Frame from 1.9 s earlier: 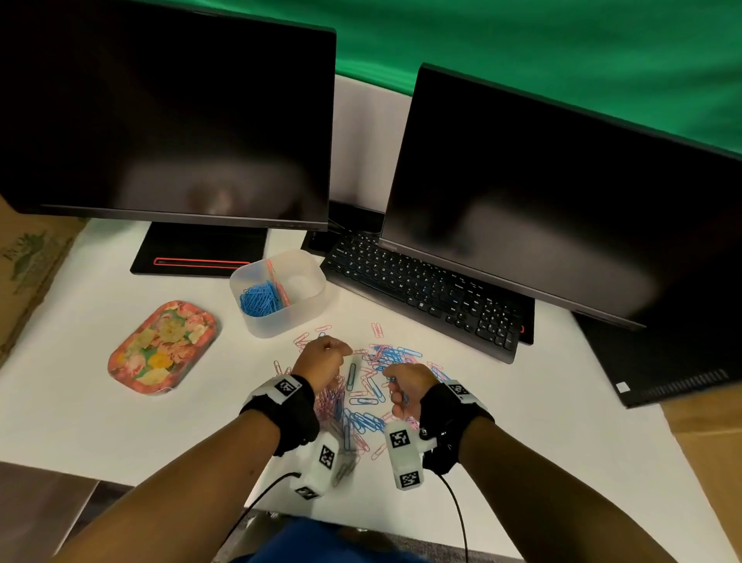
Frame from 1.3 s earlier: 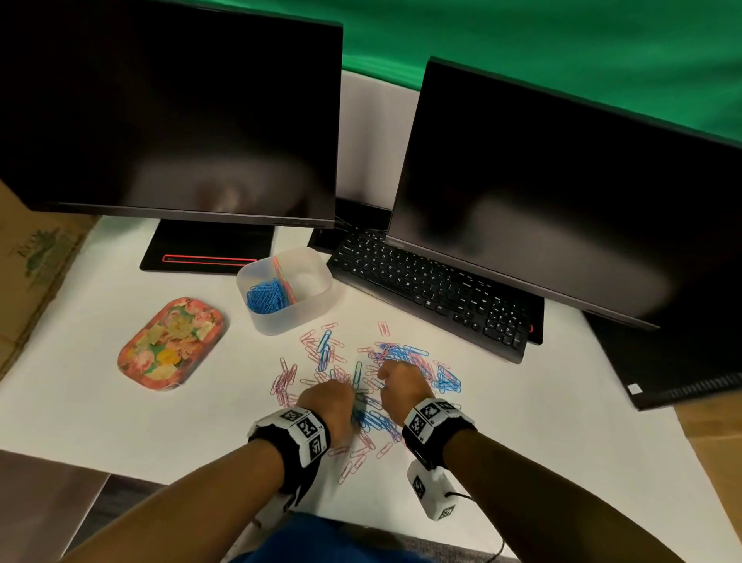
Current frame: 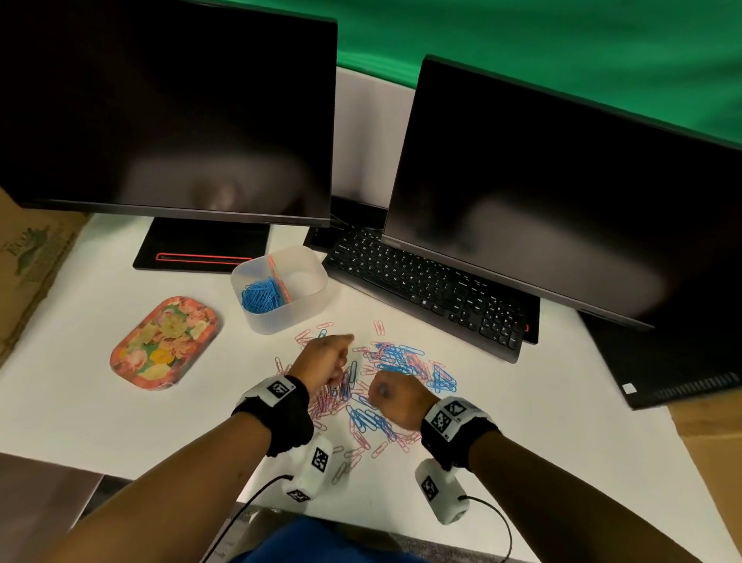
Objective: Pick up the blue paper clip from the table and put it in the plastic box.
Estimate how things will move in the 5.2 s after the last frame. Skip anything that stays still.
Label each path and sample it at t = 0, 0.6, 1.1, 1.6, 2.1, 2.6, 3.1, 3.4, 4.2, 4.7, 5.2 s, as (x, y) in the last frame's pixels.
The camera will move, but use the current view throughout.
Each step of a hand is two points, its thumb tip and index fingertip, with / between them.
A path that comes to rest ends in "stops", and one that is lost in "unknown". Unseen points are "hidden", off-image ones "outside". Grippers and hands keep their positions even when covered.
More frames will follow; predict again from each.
bunch of blue paper clips: (345, 371) (354, 406) (357, 393) (360, 380) (265, 289) hidden hidden hidden hidden hidden hidden
bunch of blue paper clips: (384, 390) (389, 387) (393, 384) (390, 360) (293, 295) hidden hidden hidden hidden hidden hidden
left hand: (353, 340)/(344, 357) (353, 406)/(356, 397) (362, 402)/(360, 405) (352, 385)/(355, 386) (262, 302)/(266, 298) (254, 291)/(250, 277) (290, 316)/(302, 309) (310, 366)/(327, 358) (313, 343)/(307, 335) (314, 342)/(313, 341) (314, 338)/(322, 328)
right hand: (371, 396)/(372, 401) (385, 408)/(385, 412) (395, 385)/(397, 390) (387, 356)/(397, 359) (293, 287)/(301, 285) (255, 272)/(255, 276) (322, 283)/(306, 283) (366, 370)/(351, 361) (374, 372)/(360, 362) (378, 387)/(376, 391) (385, 386)/(364, 382)

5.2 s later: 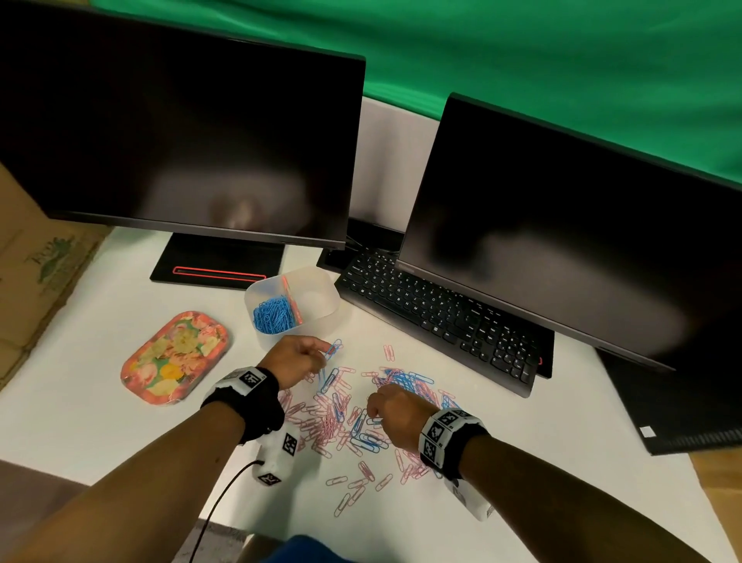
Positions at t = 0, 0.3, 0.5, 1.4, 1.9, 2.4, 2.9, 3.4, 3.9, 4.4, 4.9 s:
bunch of blue paper clips: (334, 347) (327, 345) (322, 348) hidden hidden hidden (333, 356) (272, 304) hidden hidden hidden
bunch of blue paper clips: hidden hidden hidden (364, 442) (373, 421) (384, 388) (376, 369) (287, 303) hidden hidden hidden
left hand: (323, 361)/(332, 351) (321, 358)/(328, 353) (315, 362)/(327, 351) (315, 348)/(310, 359) (318, 369)/(319, 370) (324, 375)/(315, 368) (331, 362)/(328, 358) (268, 318)/(273, 311) (261, 311)/(270, 297) (319, 372)/(318, 366) (308, 374)/(309, 369)
right hand: (393, 414)/(371, 409) (382, 408)/(377, 409) (389, 400)/(376, 393) (378, 438)/(376, 436) (383, 430)/(375, 420) (392, 402)/(380, 396) (380, 390)/(371, 385) (295, 304)/(288, 299) (298, 304)/(286, 290) (365, 417)/(353, 414) (373, 419)/(366, 422)

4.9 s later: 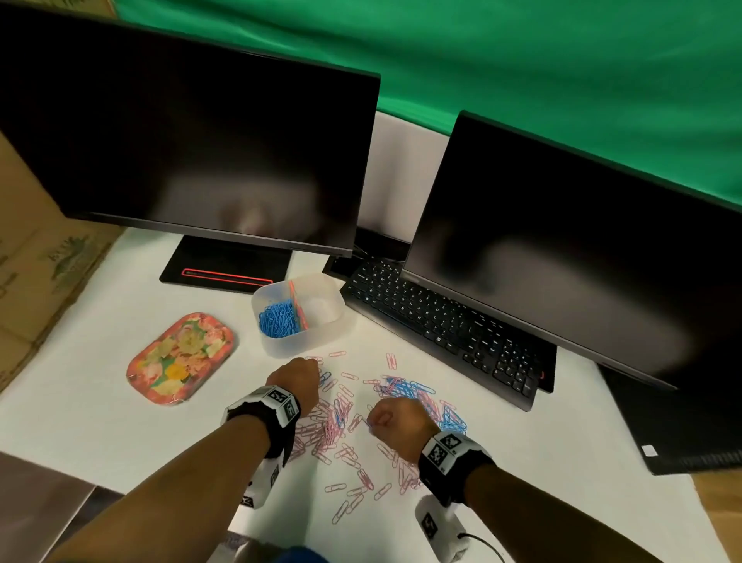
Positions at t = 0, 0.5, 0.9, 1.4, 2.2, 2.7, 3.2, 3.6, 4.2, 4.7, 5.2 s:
bunch of blue paper clips: (325, 377) (329, 383) (327, 371) (328, 377) (329, 388) (345, 395) (361, 402) (327, 393) (324, 368) (273, 313) hidden
left hand: (310, 379)/(312, 374) (318, 380)/(317, 377) (318, 377)/(323, 370) (320, 357)/(329, 367) (334, 395)/(341, 394) (346, 402)/(352, 404) (348, 402)/(353, 404) (340, 403)/(347, 393) (309, 333)/(339, 341) (267, 272)/(278, 289) (396, 395)/(410, 368)
right hand: (374, 427)/(367, 430) (385, 414)/(380, 414) (388, 404)/(384, 394) (364, 399)/(357, 400) (356, 403)/(367, 397) (373, 412)/(370, 407) (383, 409)/(386, 408) (371, 389)/(377, 401) (331, 340)/(324, 328) (447, 387)/(437, 389) (423, 469)/(422, 432)

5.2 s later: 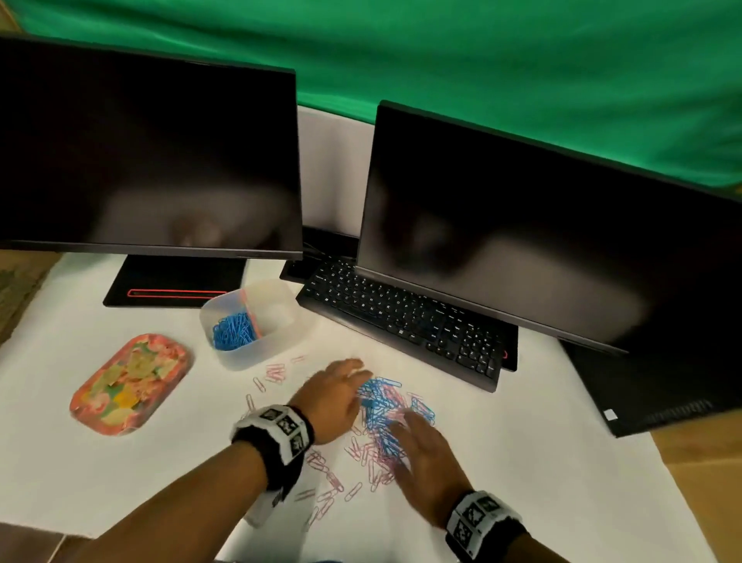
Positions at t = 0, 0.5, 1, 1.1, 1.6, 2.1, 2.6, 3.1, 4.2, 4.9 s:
linked blue paper clips: hidden (328, 382) (324, 385) (323, 386) (314, 354) (289, 365) (303, 363) (285, 375) (320, 358) (304, 356)
blue paper clip: hidden hidden (347, 389) (347, 389) (347, 389) (336, 388) (338, 349) hidden hidden hidden
left hand: (358, 393)/(371, 365) (309, 426)/(324, 392) (321, 383)/(311, 374) (315, 386)/(310, 381) (320, 365)/(312, 357) (292, 359)/(295, 346) (298, 354)/(302, 348) (282, 363)/(287, 358) (306, 368)/(315, 363) (299, 352)/(304, 364)
right hand: (393, 464)/(390, 427) (379, 462)/(375, 426) (375, 394)/(377, 377) (378, 396)/(379, 379) (368, 388)/(365, 377) (346, 387)/(347, 384) (339, 363)/(333, 355) (267, 317)/(253, 319) (321, 344)/(320, 349) (341, 351)/(324, 340)

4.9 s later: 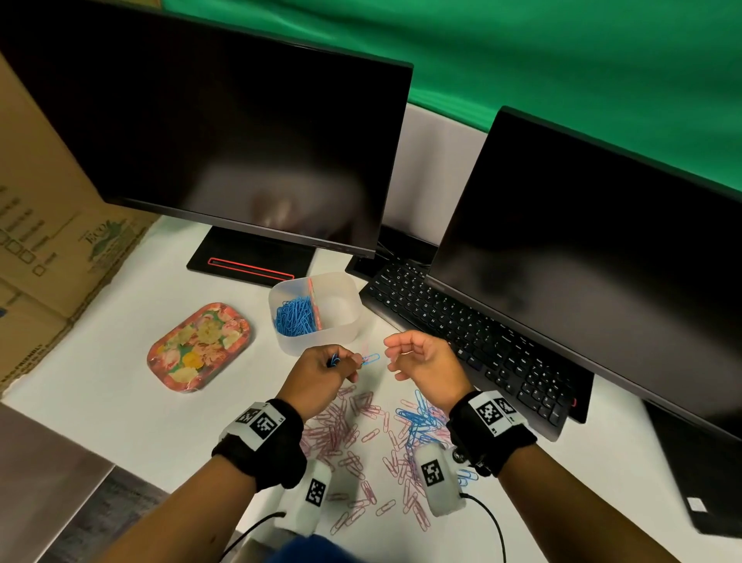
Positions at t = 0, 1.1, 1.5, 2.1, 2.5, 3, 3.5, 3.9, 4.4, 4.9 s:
bunch of blue paper clips: hidden hidden hidden (425, 417) (417, 414) (407, 382) (289, 304) (315, 298) (312, 307) (299, 303)
left hand: (358, 354)/(361, 367) (315, 334)/(324, 333) (292, 304)/(289, 297) (412, 421)/(429, 403) (410, 406)/(410, 407) (400, 383)/(398, 381) (287, 304)/(283, 309) (313, 310)/(314, 315) (308, 321)/(309, 324) (301, 306)/(289, 301)
right hand: (398, 362)/(384, 347) (394, 396)/(394, 386) (467, 409)/(457, 402) (439, 427)/(435, 405) (465, 460)/(463, 442) (453, 441)/(452, 428) (445, 447)/(447, 435) (389, 410)/(388, 413) (349, 400)/(350, 419) (446, 436)/(438, 443)

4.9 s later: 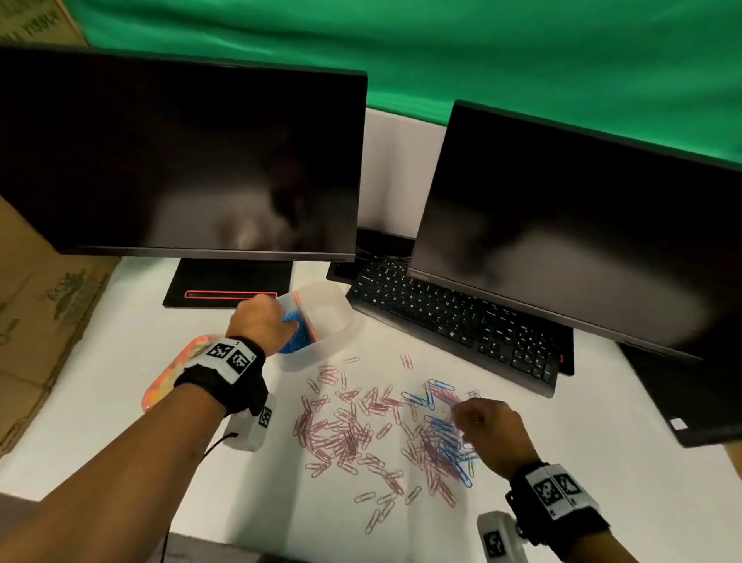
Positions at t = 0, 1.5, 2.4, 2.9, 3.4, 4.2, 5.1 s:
bunch of blue paper clips: hidden (478, 433) (477, 439) (495, 434) (455, 404) hidden hidden
blue paper clip: hidden hidden hidden hidden (509, 445) (503, 451) (493, 457)
left hand: (294, 322)/(280, 319) (419, 400)/(428, 393) (466, 442)/(463, 439) (456, 418)/(464, 403) (451, 383)/(468, 396) (456, 443)/(446, 442) (451, 435)/(447, 437)
right hand: (457, 416)/(451, 425) (475, 431)/(472, 424) (487, 437)/(484, 434) (502, 442)/(505, 445) (495, 392)/(489, 384) (513, 459)/(500, 448) (497, 449)/(493, 448)

